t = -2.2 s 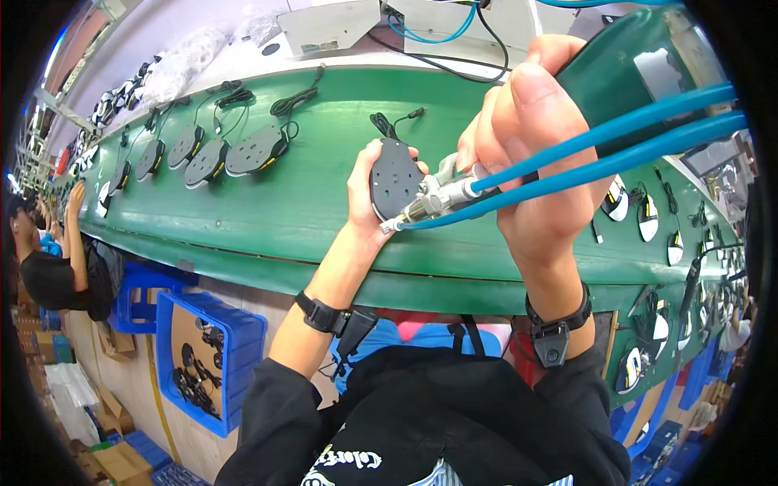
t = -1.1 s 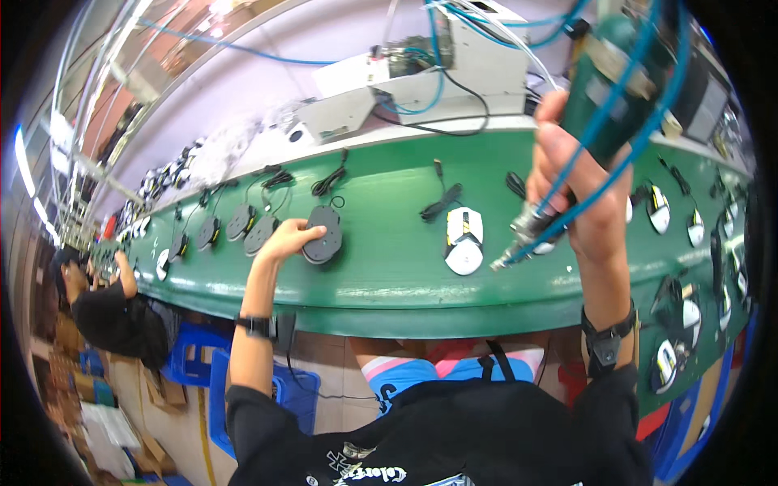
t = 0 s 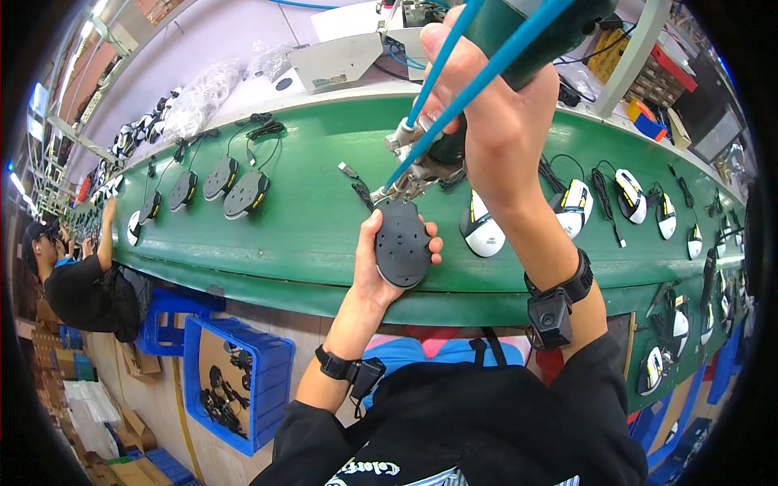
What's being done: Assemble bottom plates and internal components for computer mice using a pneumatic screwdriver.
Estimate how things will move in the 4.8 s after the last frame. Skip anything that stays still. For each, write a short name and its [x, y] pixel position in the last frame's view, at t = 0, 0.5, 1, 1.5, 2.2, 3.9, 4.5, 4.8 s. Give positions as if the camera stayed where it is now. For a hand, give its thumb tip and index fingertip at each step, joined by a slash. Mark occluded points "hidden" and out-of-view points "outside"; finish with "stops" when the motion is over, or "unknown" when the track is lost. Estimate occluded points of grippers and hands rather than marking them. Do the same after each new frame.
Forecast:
green pneumatic screwdriver: [492, 73] [523, 65] [474, 74] [519, 77] [501, 137] [542, 182] [531, 173] [726, 167]
white wired mouse with gray base: [401, 244] [399, 258] [397, 261] [399, 259] [401, 266] [380, 252] [383, 247] [427, 162]
left hand: [372, 208]/[421, 216] [368, 228]/[417, 228] [368, 229]/[417, 228] [369, 227]/[417, 225] [363, 228]/[409, 214] [347, 220]/[384, 218] [348, 214]/[392, 213] [423, 143]/[425, 122]
right hand: [427, 32]/[427, 42] outside [393, 40]/[393, 41] [399, 70]/[408, 51] [401, 118]/[411, 102] [494, 123]/[495, 108] [444, 150]/[451, 124] [707, 98]/[669, 62]

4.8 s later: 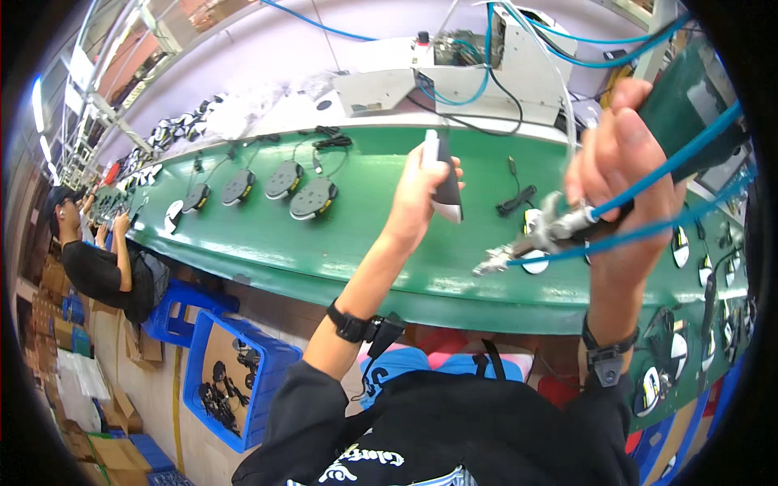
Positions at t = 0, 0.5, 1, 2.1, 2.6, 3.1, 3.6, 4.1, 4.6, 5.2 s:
green pneumatic screwdriver: [656, 152] [638, 168] [576, 128] [501, 101] [462, 80] [477, 89] [484, 84] [471, 121] [539, 89] [506, 129]
white wired mouse with gray base: [442, 176] [457, 234] stops
white wired mouse with gray base: [312, 199] [312, 199] [419, 246] [385, 252] [380, 256] [381, 254] [377, 254] [377, 253] [377, 251] [369, 253]
left hand: [441, 164]/[444, 149] [372, 182]/[356, 171] [406, 244]/[410, 234] [369, 231]/[412, 239] [366, 234]/[407, 244] [367, 231]/[409, 242] [361, 232]/[401, 236] [356, 225]/[404, 222] [358, 228]/[397, 228] [349, 227]/[384, 228]
right hand: [629, 105]/[607, 87] [617, 156]/[607, 148] [546, 113]/[536, 111] [422, 92]/[426, 88] [384, 80]/[387, 81] [383, 91]/[391, 87] [387, 40]/[390, 44] [354, 121]/[361, 102] [388, 87]/[399, 64] [396, 114]/[409, 106]

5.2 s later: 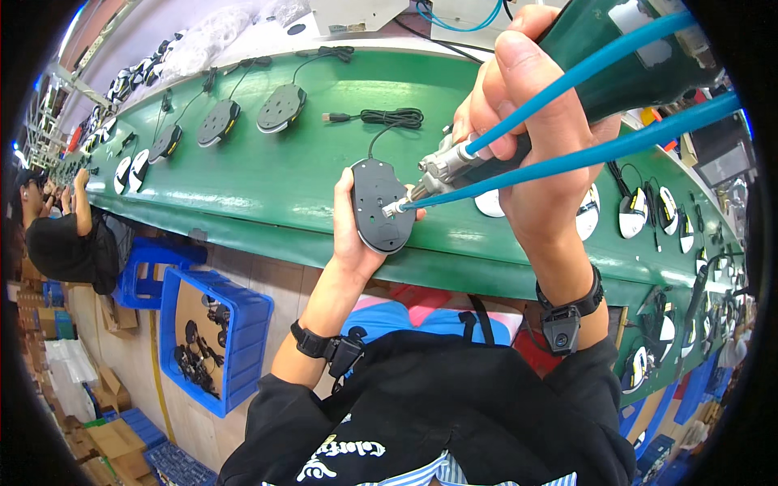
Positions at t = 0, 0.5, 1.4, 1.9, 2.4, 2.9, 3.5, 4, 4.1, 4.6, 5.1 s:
green pneumatic screwdriver: [577, 79] [662, 103] [586, 135] hidden hidden hidden hidden hidden hidden hidden hidden
white wired mouse with gray base: [381, 205] [387, 206] [379, 203] [437, 169] [477, 158] [484, 204] stops
left hand: [344, 168]/[388, 171] [342, 164]/[386, 166] [337, 163]/[381, 164] [378, 171]/[354, 126] [409, 165]/[406, 117] [364, 169]/[360, 148] [389, 264]/[377, 237] [415, 294]/[377, 252] [409, 299]/[361, 247] [396, 281]/[349, 230] [402, 267]/[378, 224]
right hand: [492, 12]/[496, 11] [670, 45]/[640, 16] [504, 91]/[503, 79] [705, 144]/[695, 91] [532, 261]/[548, 249] [507, 257]/[519, 253] [489, 293]/[525, 274] [455, 308]/[493, 279] [459, 309]/[510, 276] [462, 309]/[502, 267] [474, 279]/[512, 238]

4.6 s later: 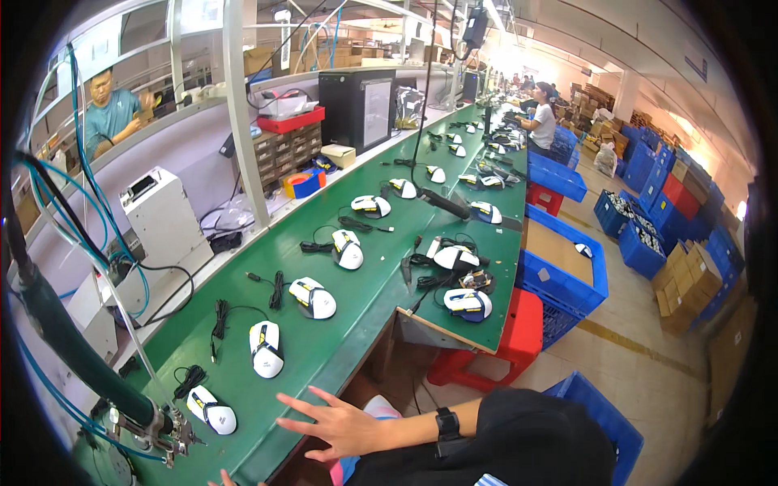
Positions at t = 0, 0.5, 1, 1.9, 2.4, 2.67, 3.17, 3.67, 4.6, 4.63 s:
green pneumatic screwdriver: [79, 352] [79, 352] [79, 352] [79, 352] [79, 352] [79, 352] [79, 352] [167, 227] [130, 309] [131, 311]
white wired mouse with gray base: [145, 431] [145, 431] [145, 431] [145, 431] [145, 431] [145, 431] [158, 413] [185, 397] [183, 403] [182, 403]
left hand: [261, 480]/[210, 481] [251, 472]/[218, 465] [247, 458]/[239, 473] [249, 475]/[221, 467] [257, 458]/[225, 452] [257, 465]/[232, 463] [162, 409]/[151, 418] [163, 388]/[182, 373] [154, 391]/[182, 379] [155, 392]/[182, 380]
right hand: [313, 452]/[279, 417] [280, 438]/[256, 403] [269, 438]/[286, 414] [281, 410]/[261, 388] [299, 389]/[288, 369] [308, 384]/[298, 366] [177, 310]/[160, 256] [112, 300]/[99, 268] [76, 293]/[75, 284] [77, 294]/[76, 284]

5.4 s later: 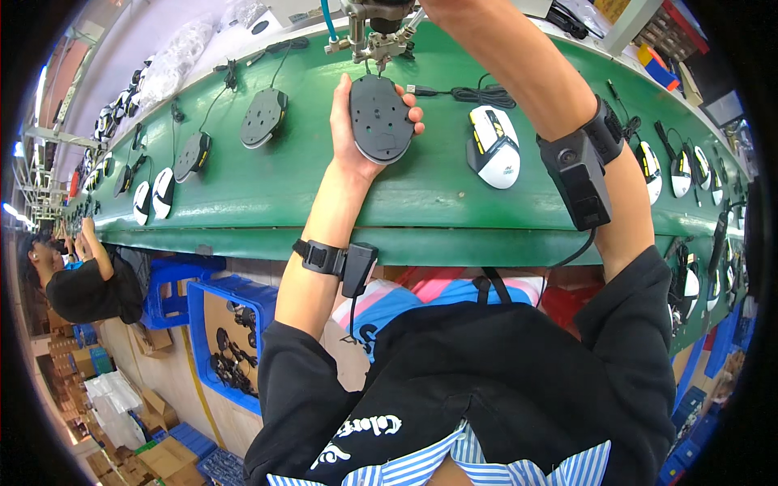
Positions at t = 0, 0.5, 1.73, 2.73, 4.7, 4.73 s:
green pneumatic screwdriver: [387, 10] [373, 10] [380, 9] outside [456, 10] [461, 9]
white wired mouse with gray base: [379, 118] [380, 117] [373, 114] [362, 109] stops
left hand: [346, 76]/[402, 89] [340, 76]/[398, 87] [331, 79]/[382, 82] [318, 77]/[366, 71] [318, 74]/[366, 79] [318, 73]/[366, 78]

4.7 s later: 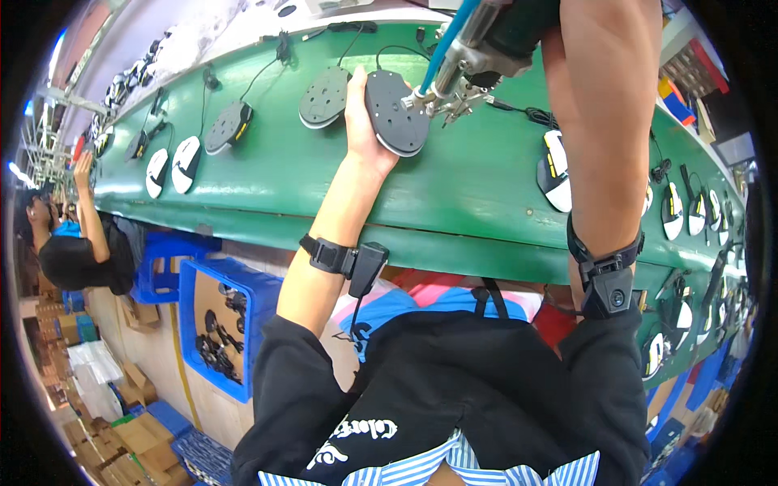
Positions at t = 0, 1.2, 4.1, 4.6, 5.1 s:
green pneumatic screwdriver: [511, 30] hidden hidden [673, 111] [667, 62]
white wired mouse with gray base: [396, 113] hidden [580, 176] stops
white wired mouse with gray base: [325, 97] hidden hidden [512, 123] [478, 138]
left hand: [352, 69]/[399, 81] [370, 91]/[397, 95] [369, 95]/[370, 83] [481, 79]/[501, 87] [463, 78]/[486, 89]

